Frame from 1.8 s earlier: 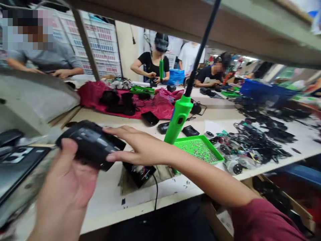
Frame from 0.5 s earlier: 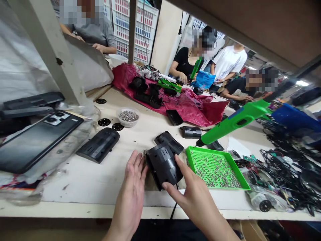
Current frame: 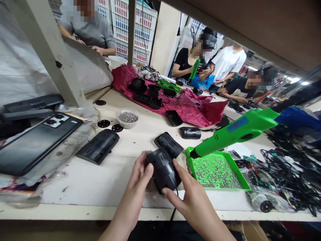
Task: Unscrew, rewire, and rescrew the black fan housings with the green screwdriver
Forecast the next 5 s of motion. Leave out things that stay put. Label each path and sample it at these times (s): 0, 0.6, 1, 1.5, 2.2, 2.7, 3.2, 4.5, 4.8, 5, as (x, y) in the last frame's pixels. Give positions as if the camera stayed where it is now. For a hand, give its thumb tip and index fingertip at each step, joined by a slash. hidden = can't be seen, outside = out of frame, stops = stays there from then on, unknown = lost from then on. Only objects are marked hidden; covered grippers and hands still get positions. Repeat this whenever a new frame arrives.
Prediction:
black curved fan housing cover: (163, 171) (168, 176) (167, 176) (168, 174) (166, 172) (165, 172) (164, 170) (158, 163) stops
left hand: (150, 161)/(145, 152) (169, 166)/(154, 151) (166, 164)/(153, 151) (166, 162)/(153, 150) (171, 161)/(158, 152) (169, 157)/(154, 149) (170, 159)/(150, 147) (161, 163)/(164, 161) (165, 165)/(168, 165) (168, 167)/(161, 159)
right hand: (168, 187)/(172, 160) (173, 197)/(182, 169) (174, 195)/(181, 169) (173, 194)/(180, 167) (171, 194)/(179, 165) (162, 191)/(180, 161) (165, 197)/(177, 163) (174, 190)/(175, 187) (182, 185)/(179, 187) (181, 186)/(177, 190)

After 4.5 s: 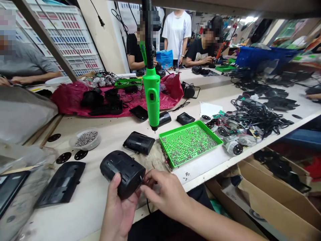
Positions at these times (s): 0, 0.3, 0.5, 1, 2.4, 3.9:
black curved fan housing cover: (122, 171) (124, 172) (119, 173) (140, 185) (140, 179) (138, 179)
black fan body with cord: (129, 183) (131, 183) (127, 186) (140, 182) stops
left hand: (121, 171)/(131, 164) (125, 171)/(134, 167) (124, 173)/(127, 165) (160, 195)/(130, 172) (91, 154)/(94, 145) (121, 170)/(121, 171)
right hand: (142, 188)/(144, 184) (150, 179)/(148, 181) (149, 180)/(146, 185) (152, 203)/(138, 156) (100, 142)/(104, 143) (143, 158)/(140, 160)

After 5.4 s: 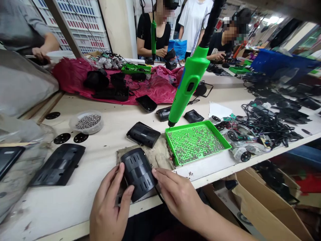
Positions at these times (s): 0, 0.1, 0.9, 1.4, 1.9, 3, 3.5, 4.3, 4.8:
black curved fan housing cover: (138, 173) (139, 174) (137, 171) (141, 174) (141, 174) (137, 173) (135, 175) (132, 178) (134, 180)
black fan body with cord: (141, 179) (142, 180) (139, 177) (143, 177) (143, 178) (139, 175) (137, 178) (135, 181) (136, 183)
green electric screwdriver: (189, 86) (189, 86) (189, 86) (189, 86) (189, 86) (189, 86) (168, 93) (154, 116) (229, 124)
right hand: (162, 185)/(150, 172) (166, 183)/(151, 166) (139, 188)/(147, 152) (141, 186)/(149, 155) (142, 186)/(148, 155) (144, 196)/(145, 158) (184, 87)/(152, 98) (159, 122)/(141, 112) (257, 153)/(184, 117)

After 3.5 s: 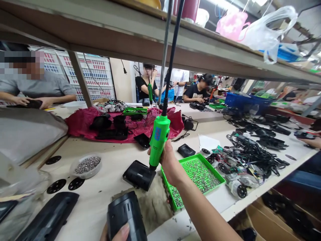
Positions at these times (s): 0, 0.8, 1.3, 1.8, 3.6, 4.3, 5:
black curved fan housing cover: (131, 225) (127, 231) (128, 234) (128, 230) (124, 235) (128, 236) (132, 236)
black fan body with cord: (133, 228) (130, 235) (131, 238) (131, 235) (126, 240) (130, 240) outside
green electric screwdriver: (159, 141) (154, 162) (197, 164) (180, 166) (183, 163) (170, 164) (221, 202)
right hand: (169, 137)/(148, 142) (152, 170)/(141, 159) (201, 186)/(169, 162) (182, 188)/(150, 169) (191, 176)/(162, 159) (181, 169)/(159, 167) (217, 202)/(171, 185)

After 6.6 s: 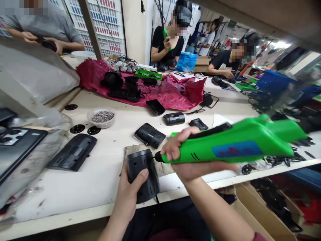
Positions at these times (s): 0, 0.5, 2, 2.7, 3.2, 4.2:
black curved fan housing cover: (143, 175) (141, 173) (142, 175) (154, 182) (117, 169) (103, 164)
black fan body with cord: (145, 179) (143, 177) (144, 179) (157, 186) (122, 172) (106, 168)
green electric screwdriver: (228, 144) (294, 160) hidden hidden (232, 162) (220, 120)
left hand: (147, 165)/(136, 155) (144, 165)/(135, 155) (147, 166)/(140, 156) (161, 176)/(156, 162) (115, 159)/(120, 154) (118, 152)/(100, 129)
right hand: (246, 161)/(181, 135) (313, 190)/(212, 135) unknown

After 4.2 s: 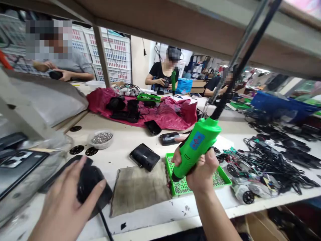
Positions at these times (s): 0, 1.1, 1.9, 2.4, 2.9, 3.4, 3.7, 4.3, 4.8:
black curved fan housing cover: (93, 189) (78, 206) stops
black fan body with cord: (95, 193) (82, 212) stops
green electric screwdriver: (197, 147) (205, 149) (204, 151) (209, 149) (229, 168) (216, 202) (211, 200) (223, 172) (222, 175)
black fan housing half shell: (144, 157) (134, 173) (138, 176) (141, 181) (150, 188) (152, 190) (154, 190) (143, 174) (144, 176)
left hand: (110, 176)/(97, 152) (128, 172)/(124, 165) (129, 170)/(124, 164) (139, 182)/(135, 177) (153, 201)/(151, 177) (153, 200)/(155, 181) (152, 201)/(157, 182) (147, 185)/(139, 169) (145, 186)/(144, 182)
right hand: (213, 147)/(179, 140) (230, 158)/(180, 144) (231, 163)/(178, 146) (236, 156)/(181, 145) (275, 184)/(188, 156) (228, 194)/(186, 180) (213, 195)/(177, 186) (269, 192)/(188, 160) (257, 203)/(187, 155)

